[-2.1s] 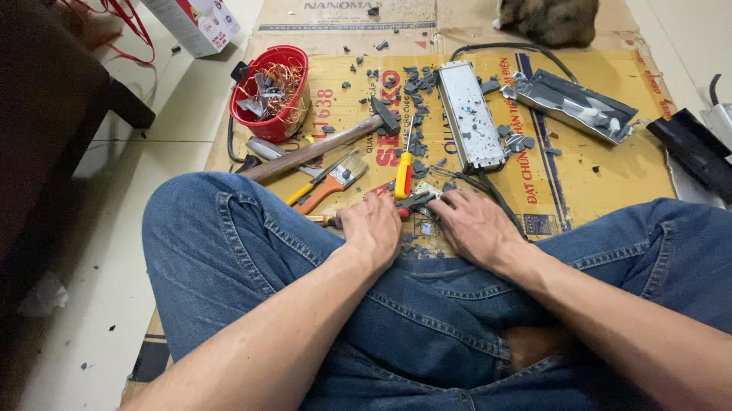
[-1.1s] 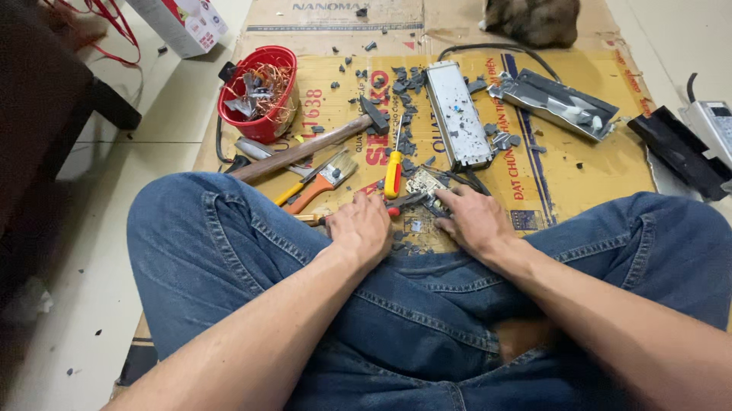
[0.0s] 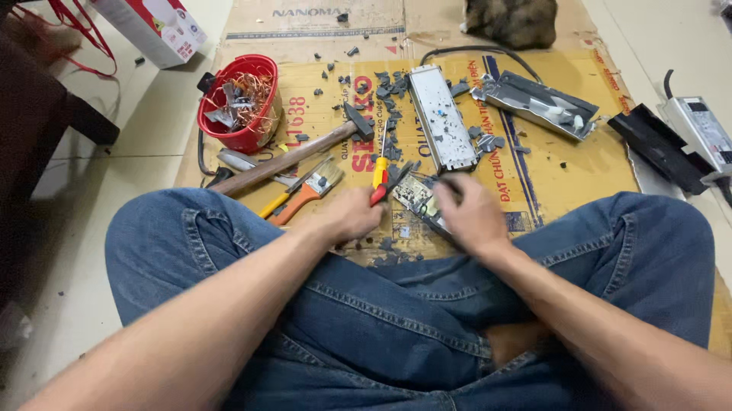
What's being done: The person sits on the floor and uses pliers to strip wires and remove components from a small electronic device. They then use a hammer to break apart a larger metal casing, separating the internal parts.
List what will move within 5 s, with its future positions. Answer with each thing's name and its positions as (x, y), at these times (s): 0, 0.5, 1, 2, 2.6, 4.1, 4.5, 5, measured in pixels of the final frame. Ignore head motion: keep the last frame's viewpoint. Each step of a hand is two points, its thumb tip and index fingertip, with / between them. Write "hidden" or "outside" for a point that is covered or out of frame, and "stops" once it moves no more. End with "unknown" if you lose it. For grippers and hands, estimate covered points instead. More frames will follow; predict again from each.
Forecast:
red and black handled pliers: (380, 194) (397, 195) (323, 198) (348, 186) stops
circuit board with grey potting and cable: (435, 211) (436, 213) (434, 211) (427, 218) (427, 225) (430, 220) stops
wooden-handled screwdriver: (305, 231) (305, 231) (305, 231) (305, 231) hidden (396, 241) (397, 238) (399, 235)
left hand: (390, 216)/(380, 219) (389, 204)/(386, 198) (342, 190)/(340, 205) (378, 217)/(374, 198) (375, 219)/(361, 208) (400, 256)/(391, 250) (392, 245)/(396, 252) (395, 247)/(397, 254)
right hand: (434, 189)/(436, 181) (455, 188)/(442, 193) (317, 83)/(307, 74) (408, 232)/(414, 220) (407, 214)/(420, 226) (423, 232)/(424, 206) stops

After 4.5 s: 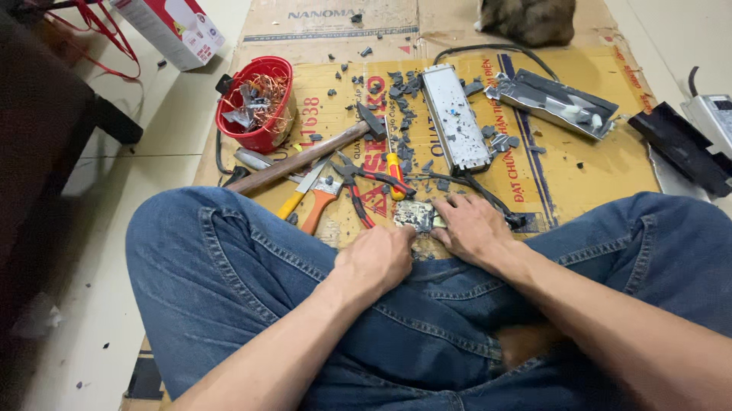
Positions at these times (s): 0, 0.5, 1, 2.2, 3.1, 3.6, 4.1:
wooden-handled screwdriver: (408, 236) (409, 233) (414, 217) (416, 223) (421, 219) (410, 222) (423, 217)
left hand: (403, 243)/(407, 250) (406, 245)/(408, 252) (419, 217)/(420, 214) (414, 241)/(417, 243) (421, 226)/(425, 225) (414, 218)/(415, 227) (419, 230)/(428, 229)

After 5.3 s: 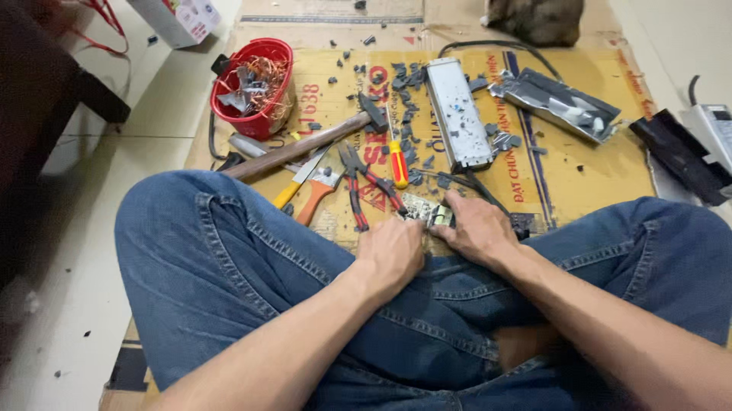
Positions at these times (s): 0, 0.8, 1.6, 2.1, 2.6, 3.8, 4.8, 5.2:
circuit board with grey potting and cable: (448, 218) (450, 219) (447, 217) (458, 221) (453, 219) (452, 218) (444, 208) (434, 207)
wooden-handled screwdriver: (423, 225) hidden hidden (412, 185) hidden (422, 219) (433, 212) (434, 214)
left hand: (416, 237)/(416, 239) (400, 230)/(400, 226) (394, 212)/(399, 213) (407, 202)/(408, 193) (386, 210)/(376, 209) (422, 225)/(419, 228) (433, 217)/(422, 224) (446, 228)/(443, 239)
right hand: (434, 228)/(448, 209) (437, 229)/(449, 210) (414, 216)/(425, 196) (409, 214)/(418, 204) (411, 220)/(423, 207) (472, 241)/(477, 215) (439, 231)/(454, 197) (444, 215)/(451, 194)

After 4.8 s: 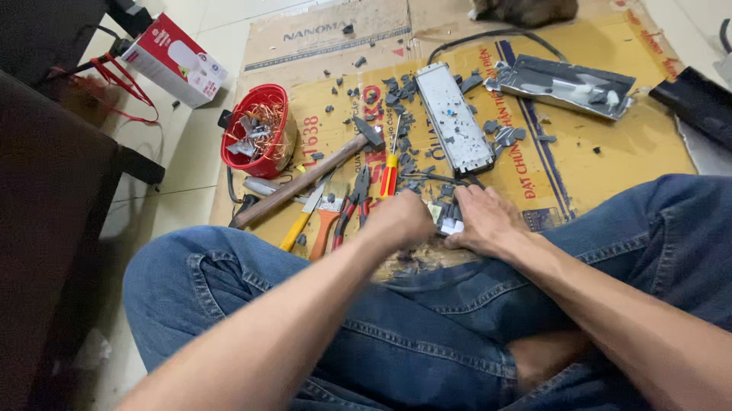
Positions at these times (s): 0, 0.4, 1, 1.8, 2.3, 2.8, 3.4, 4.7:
wooden-handled screwdriver: (436, 226) (436, 229) (436, 233) (434, 229) hidden hidden (427, 239) (430, 241)
left hand: (435, 232)/(427, 239) (449, 241)/(449, 252) (426, 243)/(431, 244) (429, 237)/(439, 239) (435, 223)/(435, 228) (440, 227)/(442, 225) (433, 245)/(435, 240) (433, 245)/(433, 240)
right hand: (449, 243)/(460, 205) (454, 224)/(459, 201) (448, 242)/(459, 199) (450, 240)/(464, 203) (450, 242)/(463, 205) (453, 237)/(465, 202) (451, 219)/(454, 208) (458, 187)/(470, 202)

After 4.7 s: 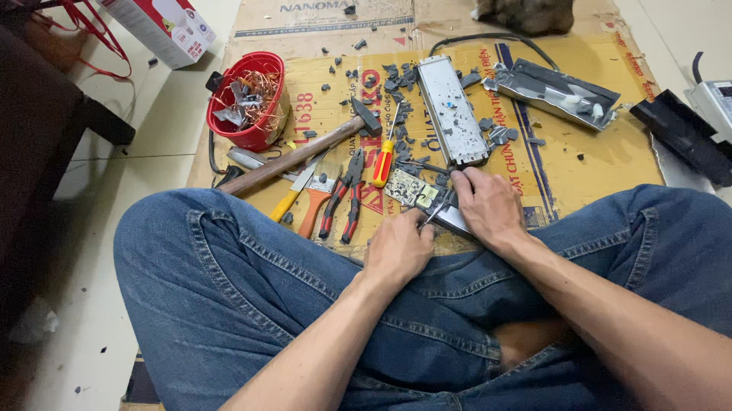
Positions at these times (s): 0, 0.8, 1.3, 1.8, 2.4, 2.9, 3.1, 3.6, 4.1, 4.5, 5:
left hand: (428, 228)/(427, 225) (429, 232)/(426, 226) (428, 230)/(426, 227) (428, 232)/(427, 228) (426, 225)/(428, 225) (411, 235)/(415, 236) (416, 231)/(408, 238) (448, 222)/(441, 232) (431, 232)/(431, 242) (440, 226)/(428, 227) (443, 214)/(431, 222)
right hand: (456, 175)/(464, 192) (448, 198)/(449, 190) (449, 200)/(454, 190) (450, 200)/(453, 194) (438, 213)/(452, 195) (420, 229)/(453, 212) (423, 234)/(454, 212) (447, 219)/(456, 212) (425, 229)/(457, 209) (426, 231)/(454, 214) (448, 229)/(460, 213)

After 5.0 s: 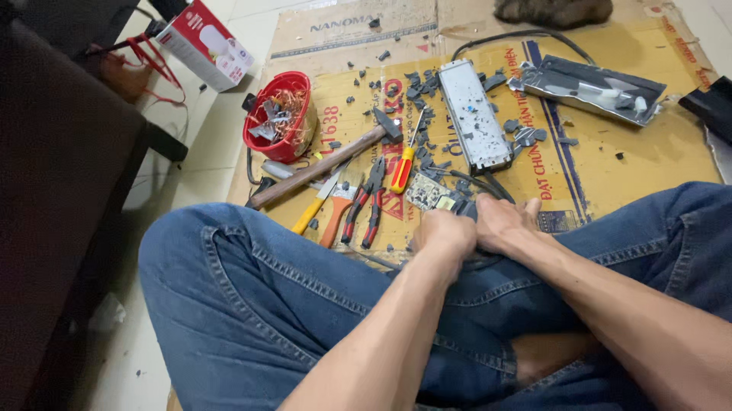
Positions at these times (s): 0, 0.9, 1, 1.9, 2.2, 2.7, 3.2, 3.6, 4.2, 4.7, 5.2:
circuit board with grey potting and cable: (455, 208) (456, 207) (457, 207) (441, 209) (456, 206) (476, 204) (451, 220) (448, 212) stops
left hand: (459, 220)/(450, 229) (480, 200)/(465, 222) (483, 201)/(466, 220) (416, 214)/(427, 206) (415, 206)/(428, 197) (462, 213)/(470, 208) (419, 218)/(432, 215) (416, 230)/(422, 225) (415, 238)/(420, 237) stops
right hand: (469, 236)/(484, 219) (482, 213)/(486, 215) (478, 215)/(487, 217) (431, 188)/(449, 199) (463, 175)/(439, 201) (480, 178)/(461, 207) (445, 186)/(425, 220) (442, 237)/(461, 200) (448, 233)/(448, 206) (447, 211)/(452, 209) (458, 207)/(461, 206)

